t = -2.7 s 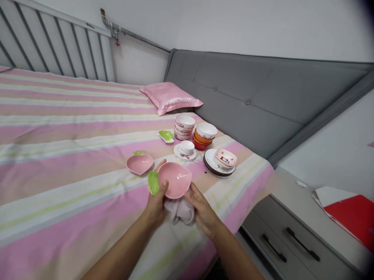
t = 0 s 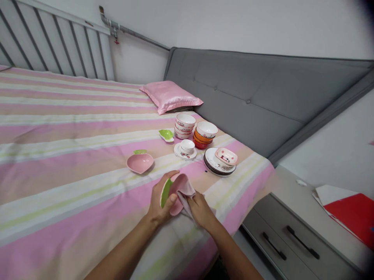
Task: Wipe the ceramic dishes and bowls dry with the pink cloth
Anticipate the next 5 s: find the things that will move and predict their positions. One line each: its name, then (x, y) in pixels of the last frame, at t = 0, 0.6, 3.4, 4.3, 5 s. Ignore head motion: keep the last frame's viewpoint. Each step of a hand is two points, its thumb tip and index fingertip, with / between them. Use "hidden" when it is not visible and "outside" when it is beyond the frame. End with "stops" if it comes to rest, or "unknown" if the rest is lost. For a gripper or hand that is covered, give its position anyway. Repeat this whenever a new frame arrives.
pink peach-shaped bowl with green leaf: (175, 194) (177, 193) (168, 184) (172, 185) (176, 189)
pale pink cloth: (187, 198) (193, 206) (177, 196) (183, 212) (181, 215)
left hand: (175, 193)/(180, 173) (169, 188)/(178, 173) (160, 173)/(166, 169) (177, 189)/(173, 169) (189, 200)/(179, 172)
right hand: (187, 192)/(179, 192) (188, 194)/(182, 198) (185, 203)/(172, 187) (179, 206)/(174, 201) unknown

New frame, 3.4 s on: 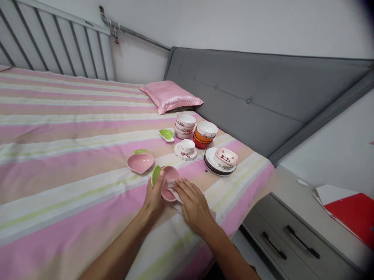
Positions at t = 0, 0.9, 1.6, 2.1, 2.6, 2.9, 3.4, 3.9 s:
pink peach-shaped bowl with green leaf: (168, 184) (173, 184) (176, 188) (173, 185) (167, 180) (167, 185) (167, 192) hidden
pale pink cloth: (177, 195) (184, 211) (182, 214) (180, 217) (173, 221) (178, 223) (182, 221) (181, 218)
left hand: (161, 172)/(167, 169) (177, 189)/(174, 169) (189, 199)/(180, 171) (177, 187)/(174, 169) (164, 175)/(167, 170) (160, 172)/(166, 169) (163, 168)/(169, 171) unknown
right hand: (185, 202)/(172, 187) (180, 205)/(174, 200) unknown

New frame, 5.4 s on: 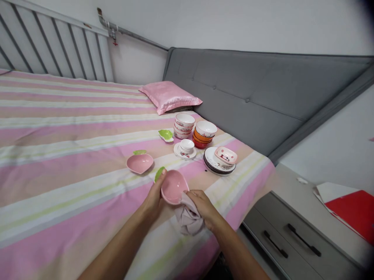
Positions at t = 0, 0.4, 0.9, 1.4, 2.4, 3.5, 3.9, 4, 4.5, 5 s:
pink peach-shaped bowl with green leaf: (174, 187) (180, 183) (198, 164) stops
pink peach-shaped bowl with green leaf: (140, 163) (140, 163) (140, 163) (140, 165) (150, 170) (185, 199) (178, 190) (178, 190) (174, 187) (172, 183)
pale pink cloth: (189, 215) (191, 213) (196, 199) (196, 198) (222, 174) (213, 196) (206, 197) (205, 196) (205, 198) (187, 196)
left hand: (164, 174)/(178, 177) (163, 168)/(170, 170) (132, 164)/(118, 165) (139, 172)/(133, 171) (144, 171)/(145, 163) (177, 184)/(183, 184) (172, 183)/(175, 187) (171, 182)/(175, 184) (167, 177)/(169, 181) (159, 175)/(165, 179)
right hand: (184, 192)/(188, 203) (189, 189)/(190, 197) (204, 173)/(200, 177) (199, 171)/(197, 174) (244, 162)/(240, 156) (195, 183)/(196, 183) (173, 202)/(168, 188) (172, 205)/(168, 187) (169, 205)/(169, 190) (187, 188)/(187, 189)

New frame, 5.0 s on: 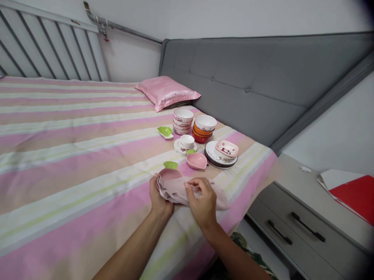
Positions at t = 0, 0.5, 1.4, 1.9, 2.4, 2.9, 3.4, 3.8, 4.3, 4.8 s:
pink peach-shaped bowl with green leaf: (171, 180) (178, 183) (183, 192) (178, 181) (184, 186) (182, 190) (183, 189) (183, 186) (186, 179) (188, 177)
pale pink cloth: (188, 191) (195, 191) (188, 191) (181, 197) (190, 192) (188, 194) (189, 195) (190, 191) (186, 192) (190, 195)
left hand: (159, 173)/(166, 176) (168, 177)/(170, 178) (182, 188)/(182, 177) (173, 185)/(171, 172) (182, 177)/(182, 170) (178, 194)/(185, 189) (186, 184)/(187, 183) (182, 176)/(184, 176) (179, 172)/(183, 175) (186, 178)/(186, 171)
right hand: (188, 184)/(188, 184) (184, 190)/(188, 187) (196, 184)/(192, 183) (182, 186)/(177, 186) (195, 180)/(193, 180) (193, 186)/(190, 180) (194, 185)/(187, 176) (193, 180)/(188, 174) (192, 180)/(187, 181) (191, 179)/(186, 181)

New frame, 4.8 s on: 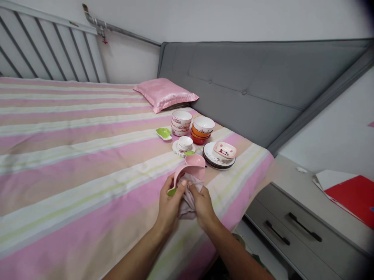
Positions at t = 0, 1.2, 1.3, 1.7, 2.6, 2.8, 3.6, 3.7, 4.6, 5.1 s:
pink peach-shaped bowl with green leaf: (187, 178) (179, 187) (179, 187) (176, 178) (174, 182) (172, 180) (185, 176) (186, 179) (182, 194) (183, 179)
pale pink cloth: (189, 197) (184, 194) (184, 194) (181, 197) (184, 201) (184, 200) (185, 201) (187, 203) (190, 202) (184, 204)
left hand: (184, 180)/(184, 173) (177, 172)/(181, 174) (176, 171)/(180, 173) (163, 166)/(168, 174) (163, 164)/(172, 168) (161, 164)/(171, 166) (173, 176)/(179, 171) (174, 175)/(180, 172) (185, 180)/(189, 179) (175, 172)/(180, 180)
right hand: (189, 181)/(185, 182) (188, 183)/(185, 184) (187, 183)/(184, 184) (186, 183)/(183, 184) (192, 180)/(188, 190) (190, 180)/(186, 188) (187, 184)/(182, 187) (189, 183)/(186, 185) (191, 181)/(190, 183) (184, 187)/(180, 189)

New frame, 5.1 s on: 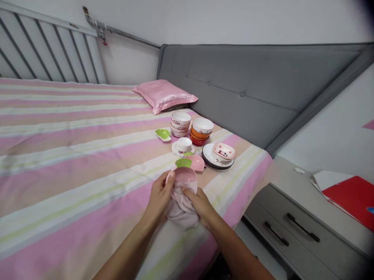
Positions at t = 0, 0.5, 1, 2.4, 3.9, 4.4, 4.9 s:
pink peach-shaped bowl with green leaf: (182, 180) (184, 182) (183, 196) (181, 189) (183, 182) (173, 175) (173, 174)
pale pink cloth: (183, 205) (185, 205) (190, 203) (187, 207) (185, 207) (180, 206) (205, 185)
left hand: (174, 173)/(179, 181) (180, 176)/(183, 172) (184, 181)/(188, 182) (178, 178)/(180, 178) (180, 176)/(182, 185) (171, 170)/(169, 178) (170, 170)/(169, 179)
right hand: (183, 188)/(179, 190) (187, 185)/(185, 189) (190, 182)/(191, 183) (190, 182)/(190, 189) (190, 183)/(195, 175) (190, 194)/(175, 183) (226, 172)/(224, 166)

